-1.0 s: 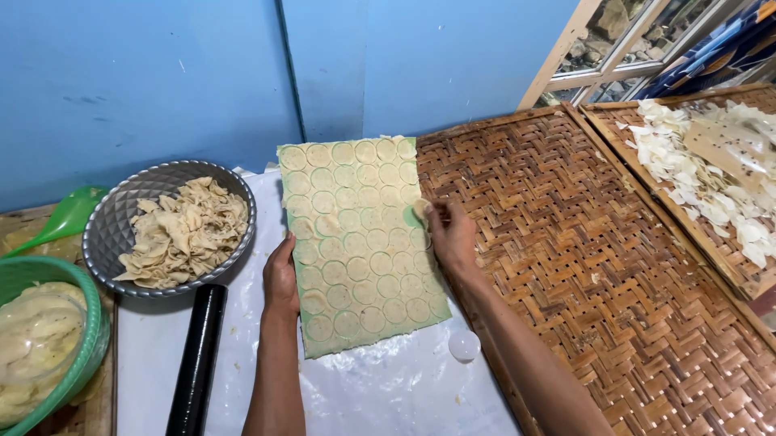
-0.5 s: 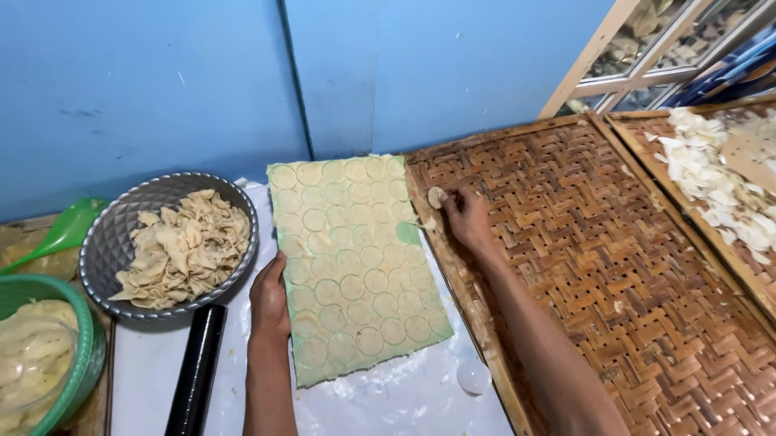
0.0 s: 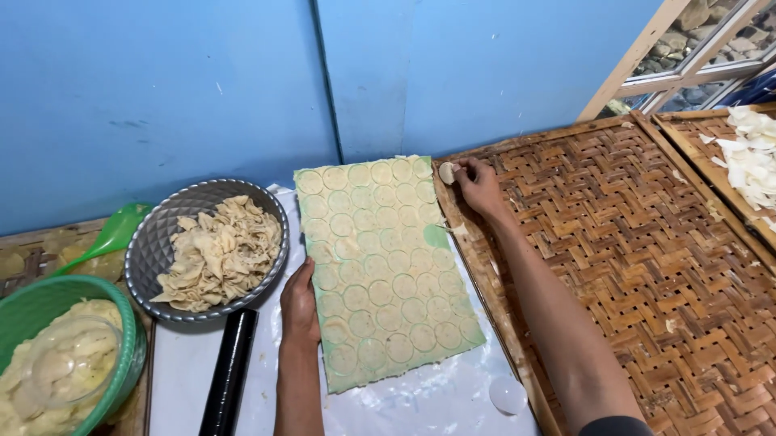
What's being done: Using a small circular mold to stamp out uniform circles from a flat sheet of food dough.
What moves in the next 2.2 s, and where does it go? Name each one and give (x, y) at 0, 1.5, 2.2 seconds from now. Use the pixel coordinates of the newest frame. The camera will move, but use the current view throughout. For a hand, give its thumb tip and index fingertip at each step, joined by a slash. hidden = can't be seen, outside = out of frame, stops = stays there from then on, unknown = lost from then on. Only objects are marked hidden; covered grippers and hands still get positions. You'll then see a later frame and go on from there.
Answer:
small dough scrap: (458, 230) (435, 224) hidden
right hand: (454, 168)/(451, 165) (434, 223)/(431, 217) (261, 241)/(258, 219)

